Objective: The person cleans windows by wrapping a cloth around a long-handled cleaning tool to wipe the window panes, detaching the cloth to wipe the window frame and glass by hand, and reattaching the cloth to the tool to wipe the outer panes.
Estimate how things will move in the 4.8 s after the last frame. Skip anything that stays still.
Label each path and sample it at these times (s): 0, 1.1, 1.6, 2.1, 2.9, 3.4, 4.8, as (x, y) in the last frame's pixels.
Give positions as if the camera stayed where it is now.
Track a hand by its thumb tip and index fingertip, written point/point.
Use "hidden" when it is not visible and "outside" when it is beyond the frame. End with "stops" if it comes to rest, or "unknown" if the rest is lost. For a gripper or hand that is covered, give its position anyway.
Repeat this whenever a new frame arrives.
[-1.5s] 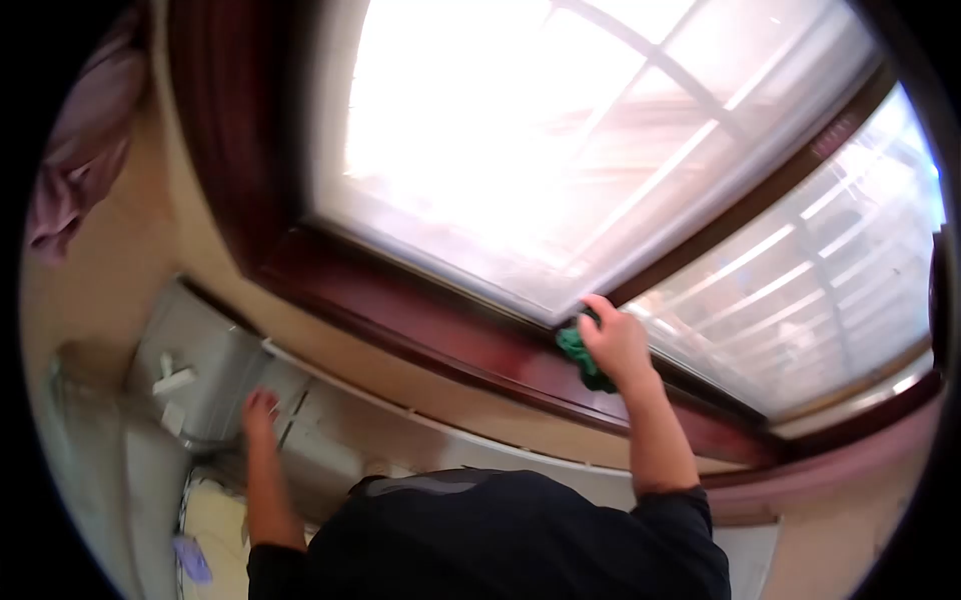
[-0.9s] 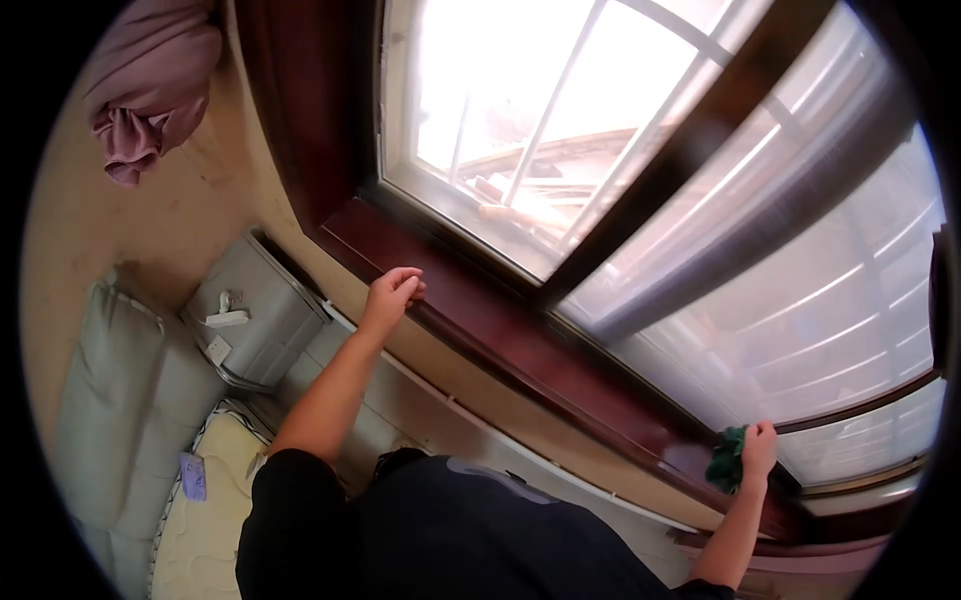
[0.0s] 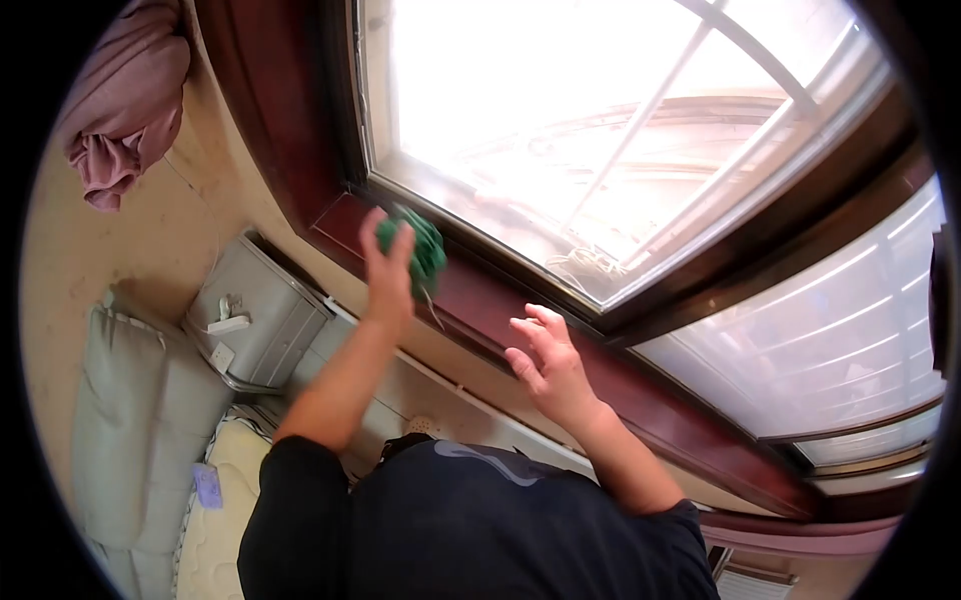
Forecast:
green cleaning cloth: (416, 249) (415, 213) (586, 318) (595, 327) (572, 231) (574, 24) (667, 104)
hazy sliding window panel with thin brown frame: (818, 337) (818, 337) (852, 333) (895, 377) hidden hidden hidden
left hand: (402, 226)/(390, 214) (412, 200)/(393, 189) (594, 335)/(617, 324) (611, 344)/(629, 333) (599, 247)/(609, 238) (622, 33)/outside (702, 145)/(734, 149)
right hand: (512, 352)/(517, 323) (677, 345)/(695, 343) (668, 315)/(687, 347) (740, 370)/(739, 391) (737, 276)/(793, 275) stops

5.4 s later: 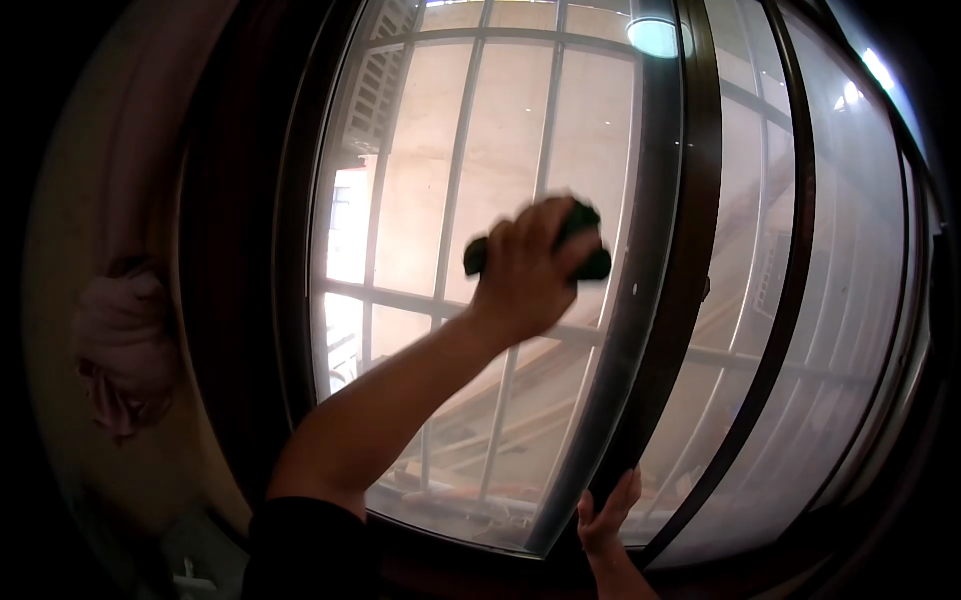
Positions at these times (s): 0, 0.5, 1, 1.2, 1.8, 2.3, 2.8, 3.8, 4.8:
green cleaning cloth: (544, 244) (406, 52) (609, 328) (549, 493) (391, 513) (324, 453) (322, 131) (338, 479) (449, 139)
brown-framed sliding glass window sash: (488, 285) (488, 285) (488, 285) (488, 285) (488, 285) (488, 285) (488, 285) (455, 373) (583, 284)
left hand: (570, 276)/(595, 235) (425, 54)/(407, 29) (616, 360)/(653, 337) (556, 512)/(581, 505) (398, 522)/(404, 512) (334, 458)/(312, 440) (339, 134)/(322, 109) (349, 489)/(329, 470) (468, 156)/(460, 109)
right hand: (584, 497)/(627, 470) (582, 497)/(626, 471) (593, 492)/(626, 468) (607, 490)/(627, 467) (608, 495)/(627, 473) (610, 500)/(631, 477) (601, 499)/(626, 473) (542, 487)/(546, 462) (636, 502)/(644, 480)

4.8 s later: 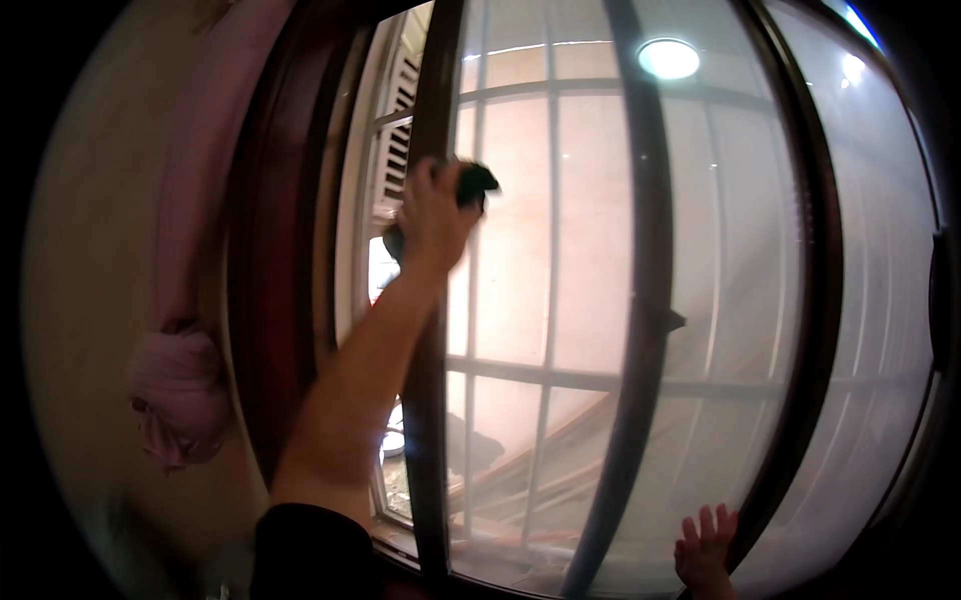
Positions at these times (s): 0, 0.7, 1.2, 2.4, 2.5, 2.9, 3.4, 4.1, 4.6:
green cleaning cloth: (453, 195) (578, 481) outside outside outside outside outside outside outside
long-handled flat window mop: hidden hidden hidden hidden outside outside (417, 598) (512, 566) outside
brown-framed sliding glass window sash: (616, 322) (671, 355) (625, 471) (654, 483) stops
left hand: (475, 209)/(458, 165) (581, 497)/(603, 478) outside/(500, 596) unknown
right hand: (680, 544)/(688, 521) (746, 528)/(750, 509) (740, 525)/(745, 504) outside outside outside outside outside outside

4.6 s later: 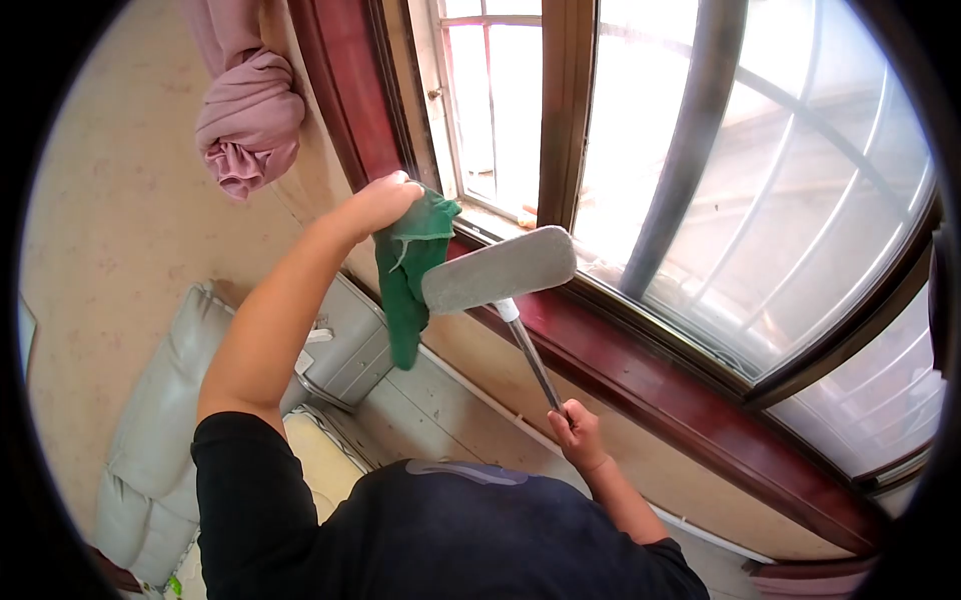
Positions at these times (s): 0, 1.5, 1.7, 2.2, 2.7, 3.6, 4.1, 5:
green cleaning cloth: (410, 262) (455, 224) (523, 105) (486, 175) (542, 197) (444, 62) (423, 39) outside
long-handled flat window mop: (499, 270) (573, 123) (629, 27) (637, 63) (580, 246) outside outside outside
left hand: (425, 191)/(411, 194) (500, 162)/(507, 139) (527, 248)/(530, 184) (542, 66)/(534, 66) (653, 72)/(643, 61) (491, 147)/(505, 151) (453, 80)/(464, 86) (454, 61)/(464, 57)
right hand: (550, 414)/(560, 421) (562, 341)/(572, 352) (560, 317)/(567, 335) (554, 332)/(563, 345) (537, 344)/(552, 357) (547, 426)/(548, 408) (552, 427)/(547, 419) (519, 382)/(529, 352)

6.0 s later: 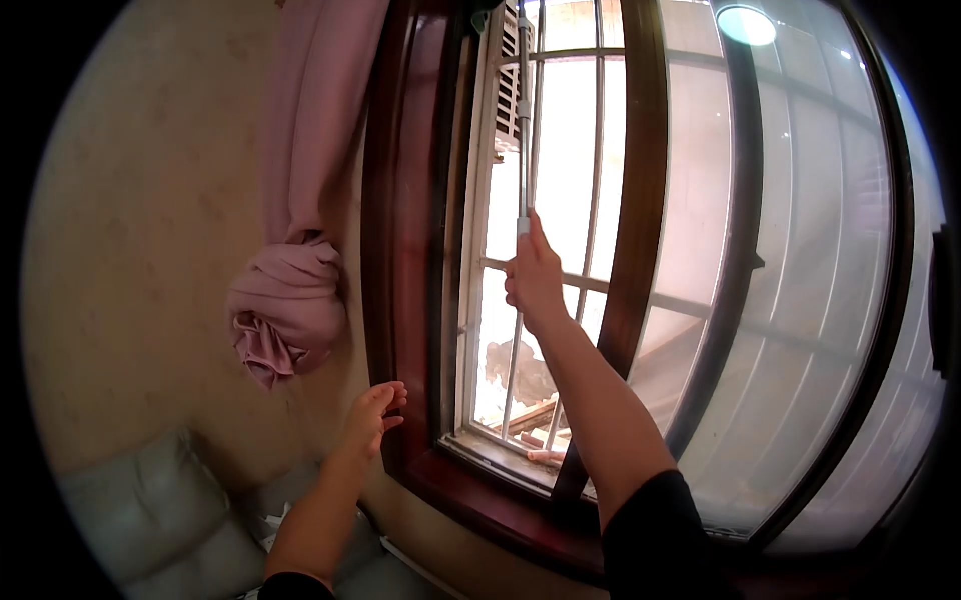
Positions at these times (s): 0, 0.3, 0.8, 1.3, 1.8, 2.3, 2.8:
green cleaning cloth: (480, 15) (502, 33) (500, 255) (512, 139) (488, 72) (491, 213) (469, 340)
long-handled flat window mop: (522, 60) (526, 53) (506, 259) (520, 140) (526, 81) (500, 214) (477, 343)
left hand: (388, 388)/(398, 385) (398, 413)/(409, 410) (541, 457)/(549, 460) (551, 349)/(553, 347) (547, 176)/(545, 188) (559, 429)/(556, 430) (557, 525)/(552, 525)
right hand: (521, 239)/(529, 217) (538, 334)/(542, 308) (552, 588)/(560, 565) (554, 517)/(565, 490) (548, 394)/(564, 350) (573, 568)/(585, 545) outside

